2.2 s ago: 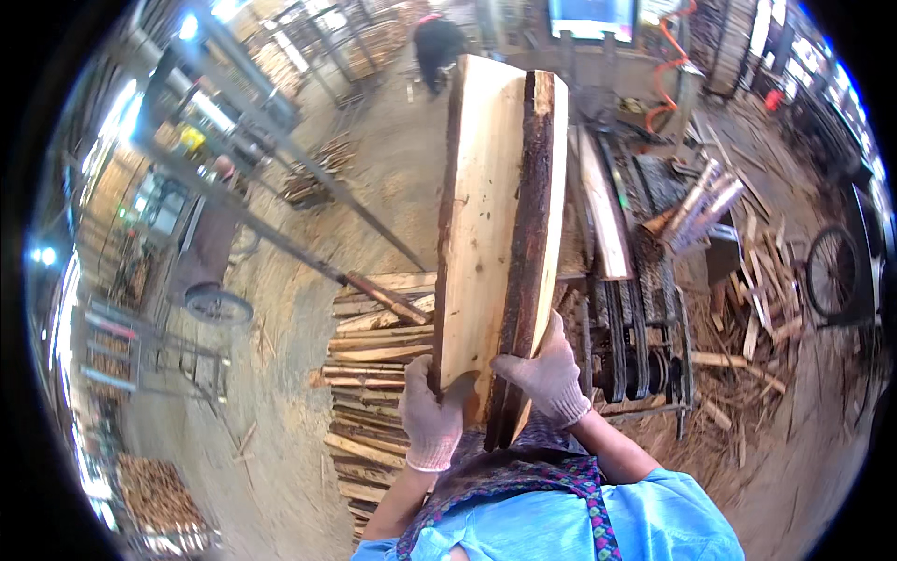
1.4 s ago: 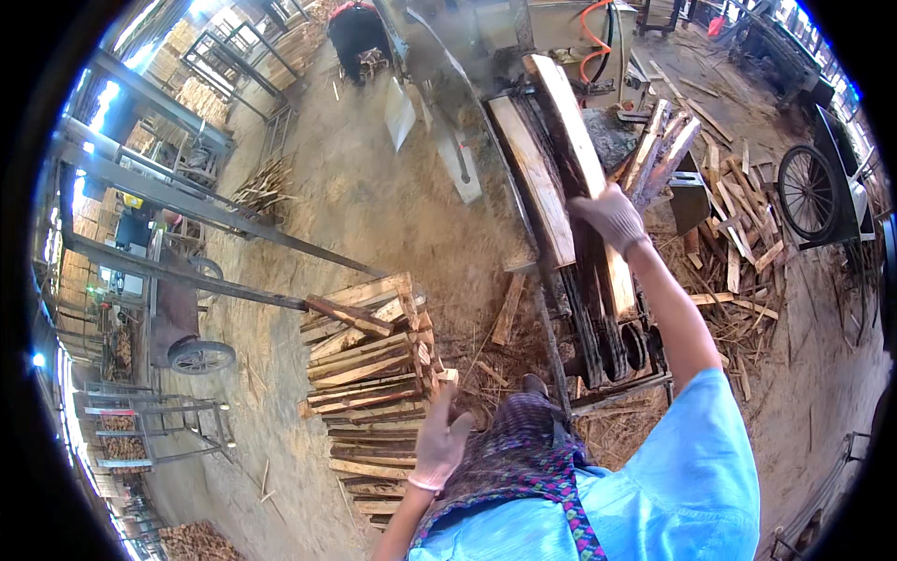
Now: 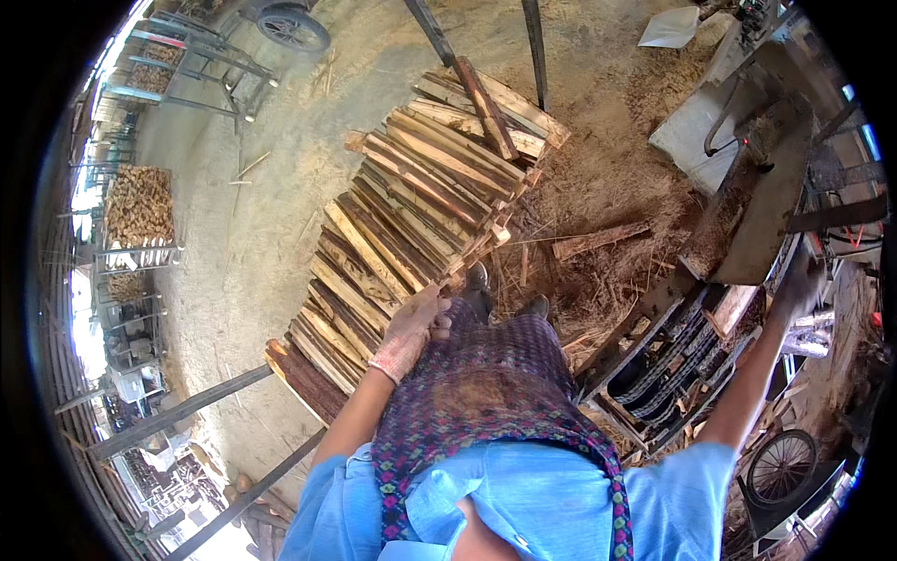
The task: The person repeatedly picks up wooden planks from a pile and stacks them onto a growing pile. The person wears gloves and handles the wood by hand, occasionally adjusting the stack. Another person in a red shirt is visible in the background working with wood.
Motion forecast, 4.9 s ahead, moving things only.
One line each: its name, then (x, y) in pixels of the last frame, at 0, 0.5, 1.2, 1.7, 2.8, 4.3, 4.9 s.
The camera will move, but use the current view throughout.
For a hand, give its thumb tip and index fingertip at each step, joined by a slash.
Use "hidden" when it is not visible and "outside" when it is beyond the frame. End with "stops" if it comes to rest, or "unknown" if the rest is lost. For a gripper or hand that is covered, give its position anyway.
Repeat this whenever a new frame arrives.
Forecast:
narrow plank with dark bark stripe: hidden hidden (453, 214) (452, 179) (798, 335) stops
wide yellowish bark-edged plank: hidden hidden (444, 227) (444, 229) (551, 164) hidden hidden
left hand: (435, 300)/(437, 292) (425, 282)/(431, 284) (434, 218)/(459, 231) (454, 239)/(459, 237) (565, 287)/(569, 225) (407, 326)/(405, 325) (375, 372)/(377, 374)
right hand: (799, 244)/(809, 249) (528, 218)/(558, 184) (464, 275)/(477, 277) (460, 287)/(493, 236) (632, 319)/(619, 299) (674, 300)/(696, 280) (429, 284)/(468, 280)

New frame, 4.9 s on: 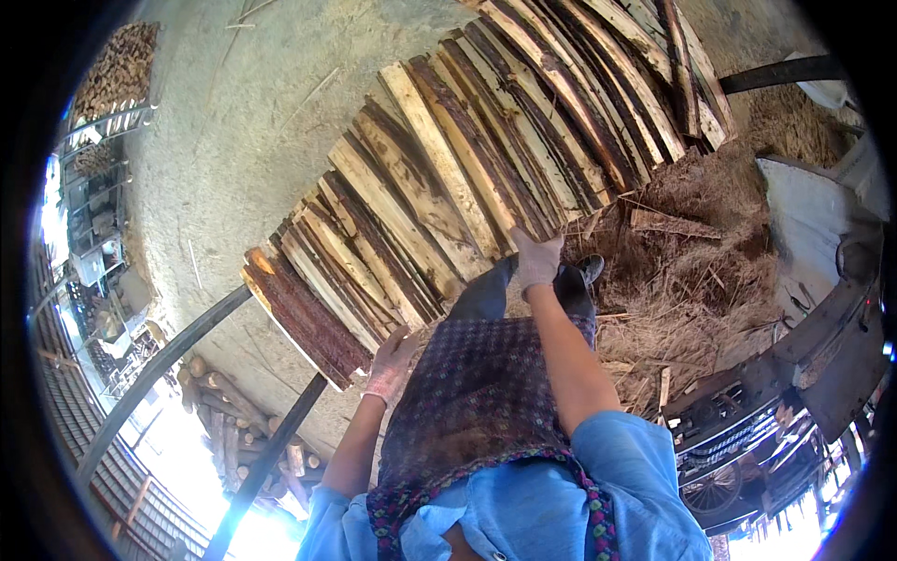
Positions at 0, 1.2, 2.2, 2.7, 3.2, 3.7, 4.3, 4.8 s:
pale plank with dark bark side: (474, 154) (497, 203) (846, 410) (843, 377) (822, 335) (817, 330) (805, 442) (805, 442)
orange-brown bark-edged plank: hidden (466, 209) (612, 258) (538, 293) (445, 296) (483, 307) (792, 300) (818, 323)
slim bark-edged plank: hidden (479, 205) (620, 261) (553, 289) (459, 290) (498, 302) (791, 308) (820, 345)
left hand: (414, 336)/(410, 329) (481, 238)/(497, 237) (601, 277)/(607, 256) (541, 297)/(549, 278) (439, 316)/(450, 263) (478, 310)/(496, 270) (743, 404)/(729, 328) (747, 435)/(762, 339)
right hand: (514, 229)/(558, 235) (499, 294)/(507, 279) (708, 532)/(754, 478) (804, 399)/(798, 405) (835, 347)/(822, 350) (838, 334)/(833, 331) (772, 415)/(781, 344) (815, 351)/(804, 329)

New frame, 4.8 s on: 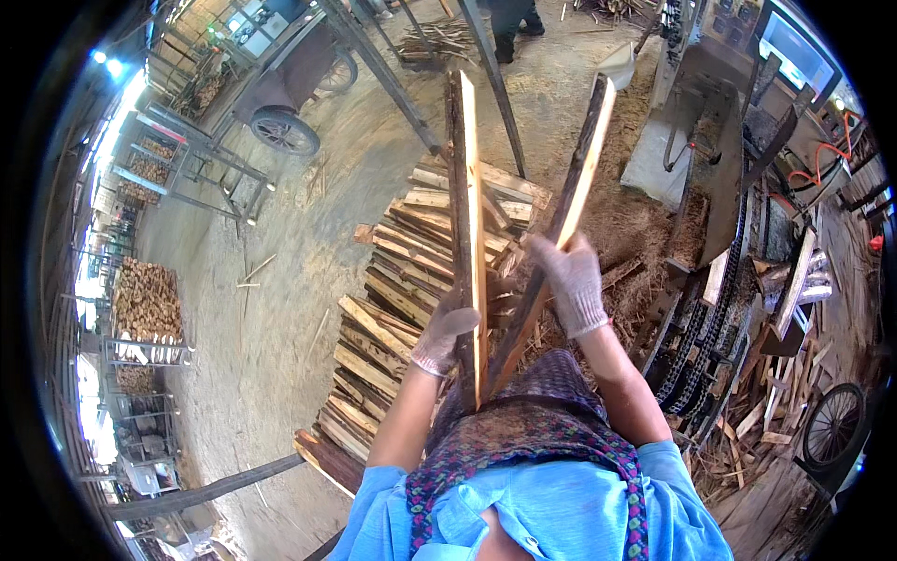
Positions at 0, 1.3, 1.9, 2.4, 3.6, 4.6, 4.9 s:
orange-brown bark-edged plank: (467, 238) (780, 262) (723, 230) (711, 239) (719, 287) hidden hidden
slim bark-edged plank: (558, 231) (773, 258) (722, 241) (709, 249) (723, 290) hidden hidden
left hand: (481, 310)/(493, 275) (462, 325)/(445, 300) (416, 373)/(406, 363) (427, 366)/(423, 353) (436, 363)/(431, 358) (399, 463)/(401, 466) (408, 403)/(409, 404)
right hand: (529, 240)/(545, 241) (784, 254)/(780, 247) (723, 203)/(733, 216) (716, 195)/(724, 209) (737, 232)/(744, 229) (469, 339)/(502, 335) (465, 344)/(488, 342)

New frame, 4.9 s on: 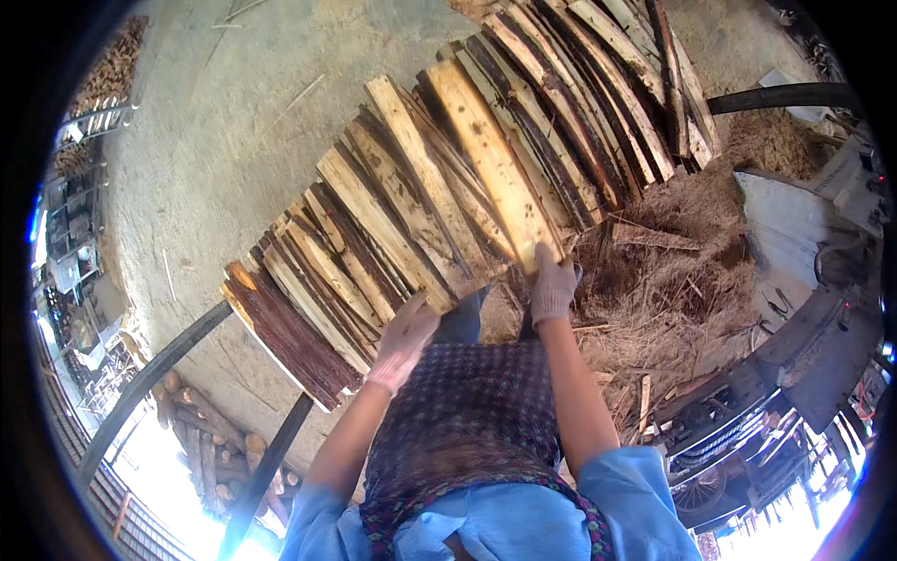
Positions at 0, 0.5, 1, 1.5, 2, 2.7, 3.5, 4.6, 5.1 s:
wide knotty yellow plank: (493, 165) (503, 251) (661, 387) (720, 450) (799, 454) (801, 408) (813, 362) (813, 386) (813, 386)
left hand: (436, 315)/(422, 295) (511, 305)/(505, 275) (576, 444)/(596, 369) (745, 506)/(789, 463) (756, 504)/(778, 445) (762, 441)/(783, 410) (576, 329)/(555, 329) (417, 353)/(412, 346) (412, 362)/(408, 356)
right hand: (539, 248)/(559, 254) (514, 407)/(527, 367) (729, 409)/(751, 386) (701, 468)/(745, 456) (724, 513)/(721, 446) (710, 454)/(728, 428) (808, 351)/(795, 354) (747, 427)/(754, 422) (679, 455)/(683, 451)

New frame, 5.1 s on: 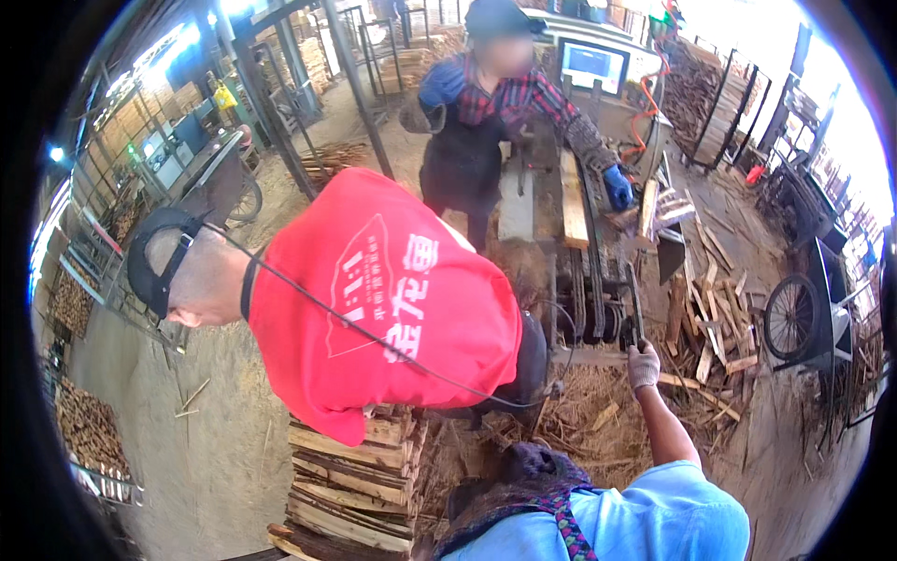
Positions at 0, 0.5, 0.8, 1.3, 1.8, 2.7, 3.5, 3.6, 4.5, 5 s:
left hand: (431, 523)/(430, 525) (455, 500)/(454, 500) (474, 523)/(472, 525) (482, 531)/(480, 532) outside outside outside outside outside outside
right hand: (632, 342)/(637, 337) (662, 412)/(666, 417) (634, 427)/(637, 435) (614, 436)/(620, 440) (606, 445)/(609, 446) (590, 438)/(598, 439) (505, 538)/(503, 527) (500, 548)/(497, 535) outside outside

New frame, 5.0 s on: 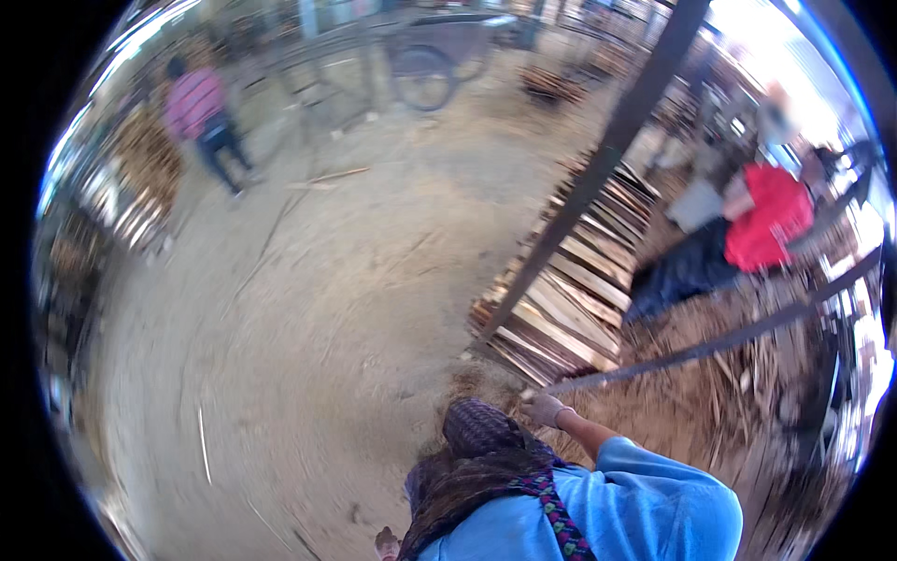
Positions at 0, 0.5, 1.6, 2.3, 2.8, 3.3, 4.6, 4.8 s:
left hand: (380, 515)/(380, 515) (314, 398)/(317, 406) (414, 189)/(411, 196) (440, 153)/(435, 158) (483, 108)/(480, 114) (468, 113)/(463, 117) (554, 97)/(548, 100) (567, 98)/(562, 102)
right hand: (519, 414)/(528, 412) (486, 391)/(493, 397) (471, 275)/(472, 296) (507, 212)/(504, 230) (504, 174)/(499, 186) (566, 140)/(565, 149) (629, 127)/(629, 134) (639, 122)/(639, 127)

